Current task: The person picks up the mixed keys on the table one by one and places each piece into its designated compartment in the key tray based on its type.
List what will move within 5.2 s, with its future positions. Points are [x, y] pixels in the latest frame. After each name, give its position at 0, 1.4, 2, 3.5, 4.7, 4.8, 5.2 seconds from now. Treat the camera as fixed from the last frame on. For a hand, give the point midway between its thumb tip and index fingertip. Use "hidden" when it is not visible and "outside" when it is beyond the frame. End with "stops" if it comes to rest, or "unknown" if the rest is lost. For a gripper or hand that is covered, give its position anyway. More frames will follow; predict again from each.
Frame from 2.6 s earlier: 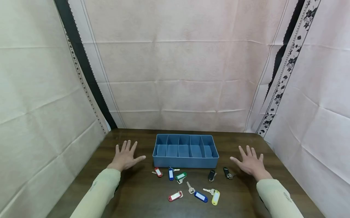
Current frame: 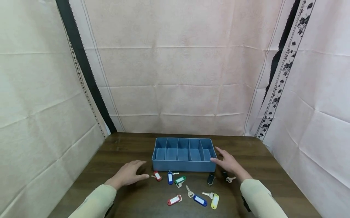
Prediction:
key with red tag: [157, 176] [158, 177] [158, 177] [159, 180] [161, 144] stops
left hand: [146, 169] [156, 177] [159, 179] [159, 176] [160, 138] stops

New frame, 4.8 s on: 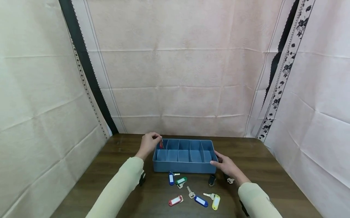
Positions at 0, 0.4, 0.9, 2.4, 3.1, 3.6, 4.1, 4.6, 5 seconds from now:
key with red tag: [161, 144] [161, 146] [162, 157] stops
key with red tag: [176, 200] [176, 200] [176, 200] [176, 200] [176, 202] [176, 201] [174, 202] [176, 189] [173, 176]
left hand: [160, 138] [161, 140] [160, 139] [174, 182] [179, 198] [180, 198] [176, 196] [175, 183] [171, 170]

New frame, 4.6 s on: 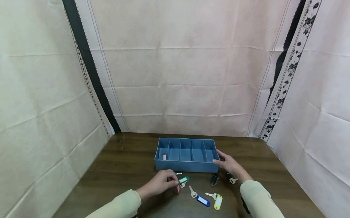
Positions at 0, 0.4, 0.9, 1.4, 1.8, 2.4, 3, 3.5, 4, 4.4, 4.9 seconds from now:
key with red tag: [178, 188] [175, 175] [166, 154] [163, 145] [162, 155] stops
left hand: [177, 183] [174, 169] [165, 148] [161, 139] [161, 136] [161, 136] [163, 139] [170, 148] [174, 162] [177, 174] [178, 179]

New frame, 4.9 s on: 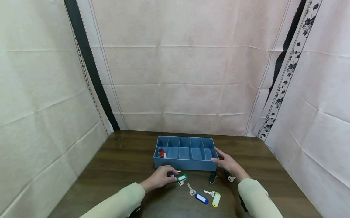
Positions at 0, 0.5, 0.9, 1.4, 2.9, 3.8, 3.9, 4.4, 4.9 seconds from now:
key with green tag: [182, 179] [182, 179] [183, 179] [183, 178] [180, 172] [177, 155] [176, 153] [173, 142] [173, 140]
left hand: [176, 177] [179, 180] [178, 180] [178, 181] [181, 168] [177, 149] [176, 147] [173, 136] [172, 135]

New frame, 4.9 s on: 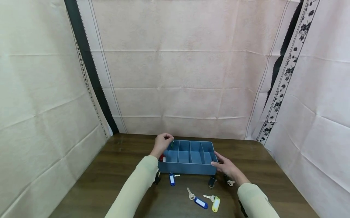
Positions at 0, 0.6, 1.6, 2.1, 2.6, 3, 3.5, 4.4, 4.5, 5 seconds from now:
key with green tag: [172, 144] [172, 159] stops
left hand: [172, 138] [172, 137] [180, 143] [194, 156] [204, 171] [212, 186] [215, 196] [215, 198] [215, 198] [216, 195]

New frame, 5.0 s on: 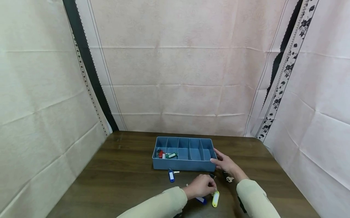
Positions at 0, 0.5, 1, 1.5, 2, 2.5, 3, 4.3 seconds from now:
key with yellow tag: [215, 197] [211, 186] [205, 170] [198, 157] [190, 145] [183, 141] [182, 141] [180, 156]
left hand: [215, 191] [212, 180] [205, 164] [197, 151] [188, 139] [182, 135] [181, 135] [176, 132]

